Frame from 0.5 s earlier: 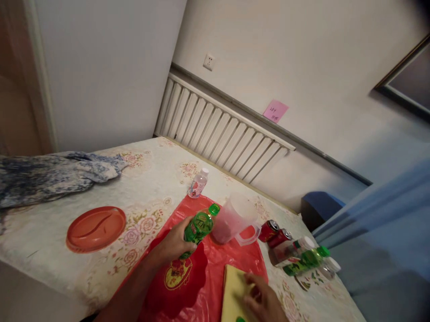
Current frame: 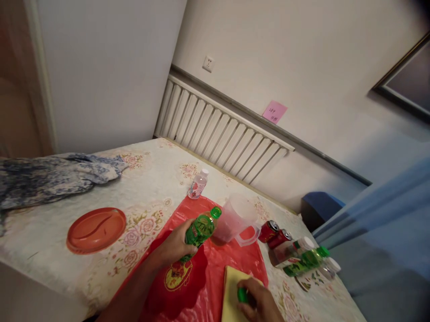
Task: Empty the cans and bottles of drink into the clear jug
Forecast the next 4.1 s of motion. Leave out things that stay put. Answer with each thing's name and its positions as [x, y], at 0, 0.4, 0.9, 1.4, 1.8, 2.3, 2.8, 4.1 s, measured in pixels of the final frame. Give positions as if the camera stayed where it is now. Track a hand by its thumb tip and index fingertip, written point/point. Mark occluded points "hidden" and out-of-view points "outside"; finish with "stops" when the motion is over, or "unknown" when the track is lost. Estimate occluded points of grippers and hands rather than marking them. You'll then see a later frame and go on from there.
green plastic tea bottle: [200, 232] [201, 234] [201, 236] [201, 236] [202, 236] [203, 237] [203, 236] [245, 264]
green bottle cap: [235, 264] [231, 220] [227, 217] [221, 220] [220, 221] [220, 225] [224, 218] [262, 241]
left hand: [192, 250]/[202, 224] [192, 253]/[206, 226] [192, 256]/[206, 231] [192, 256]/[207, 232] [192, 255]/[208, 234] [192, 256]/[209, 236] [194, 256]/[209, 230] [228, 280]/[228, 242]

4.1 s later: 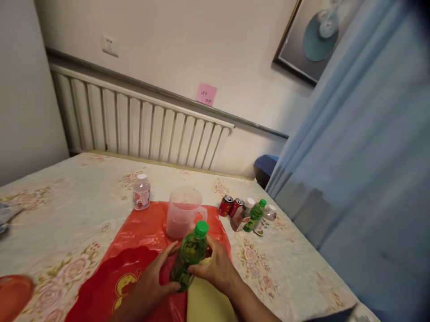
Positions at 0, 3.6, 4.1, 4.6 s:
green plastic tea bottle: [189, 257] [276, 224] stops
green bottle cap: [202, 228] [285, 209] stops
right hand: [189, 271]/[191, 245] [274, 238]/[275, 232] [282, 243]/[281, 240] [246, 261]/[239, 258]

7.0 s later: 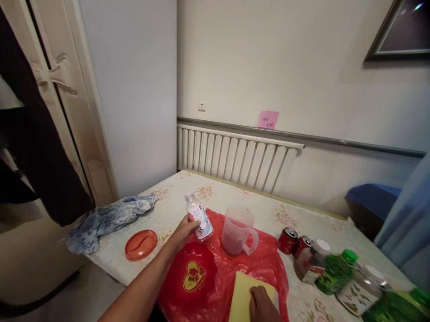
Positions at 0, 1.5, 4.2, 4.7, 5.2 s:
clear bottle with pink and white label: [199, 219] [241, 311] [206, 243] [202, 240] [203, 242]
white bottle cap: [189, 197] [237, 257] [256, 302] [258, 314] [258, 314]
left hand: [202, 222]/[201, 216] outside/[238, 295] [208, 254]/[209, 234] [202, 250]/[206, 232] [202, 253]/[207, 235]
right hand: [248, 292]/[248, 285] [264, 294]/[259, 285] [254, 306]/[255, 296] [261, 267]/[266, 260] [247, 230]/[249, 238]

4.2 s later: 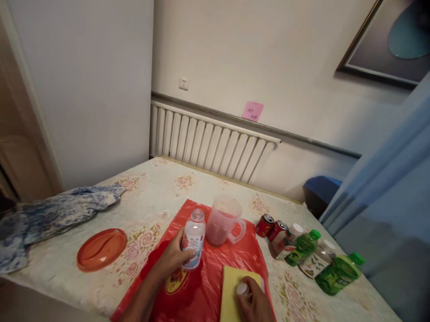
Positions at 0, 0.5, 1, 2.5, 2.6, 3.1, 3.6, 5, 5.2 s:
clear plastic jug: [223, 221] [223, 221] [222, 220] [228, 228] [228, 228] [228, 225] [228, 223] stops
white bottle cap: [242, 289] [243, 300] stops
left hand: [197, 252]/[195, 229] [188, 248]/[191, 227] [186, 250]/[191, 229] [182, 258]/[192, 233] stops
right hand: [241, 293]/[240, 283] [248, 255]/[250, 247] [235, 221]/[235, 229] [231, 209]/[241, 214] [230, 209]/[241, 214] [226, 206]/[237, 210] [222, 203]/[235, 207] [221, 204]/[232, 207] [221, 204]/[231, 207]

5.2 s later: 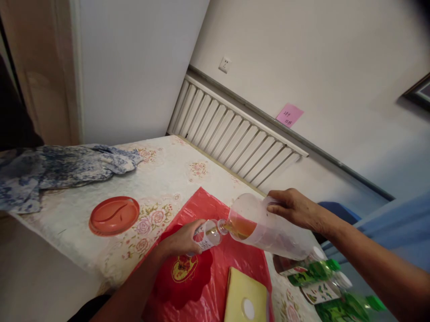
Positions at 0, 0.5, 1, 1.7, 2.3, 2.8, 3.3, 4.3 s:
clear plastic jug: [269, 227] [268, 227] [262, 228] [238, 217] [238, 235] stops
clear bottle with pink and white label: [208, 235] [207, 236] [207, 235] [203, 227] [204, 229] [204, 230] [207, 236] outside
white bottle cap: [249, 309] [249, 309] [249, 309] [249, 309] [249, 309] [249, 309] [248, 305] outside
left hand: [200, 251]/[211, 228] [200, 251]/[211, 230] [200, 250]/[211, 226] [199, 242]/[208, 217] [199, 243]/[208, 218] [199, 245]/[209, 221] [199, 250]/[211, 225] outside/[274, 312]
right hand: [266, 207]/[275, 213] [265, 207]/[275, 212] [269, 208]/[275, 215] [263, 217]/[264, 223] [264, 243]/[262, 246] [261, 271]/[263, 262] [246, 312]/[243, 299] outside/[323, 318]

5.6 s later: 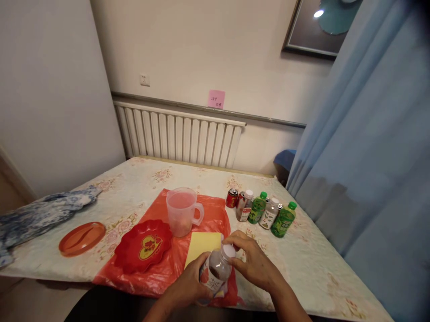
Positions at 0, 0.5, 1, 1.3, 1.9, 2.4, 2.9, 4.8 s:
clear bottle with pink and white label: [215, 273] [218, 263] [238, 251] [255, 230] [257, 215] stops
white bottle cap: [228, 250] [228, 243] [246, 233] [263, 216] [263, 203] [261, 204] stops
left hand: [210, 296]/[219, 258] [214, 288]/[220, 249] [232, 274]/[233, 242] [214, 261]/[213, 247] [214, 261]/[213, 249] [212, 262]/[213, 250] [212, 255]/[212, 243] [215, 259]/[221, 249]
right hand: [231, 258]/[221, 248] [227, 275]/[224, 243] [238, 263]/[237, 242] [253, 236]/[258, 222] [254, 216]/[262, 210] [256, 220]/[261, 215] [237, 251]/[234, 243] [248, 222]/[255, 221]

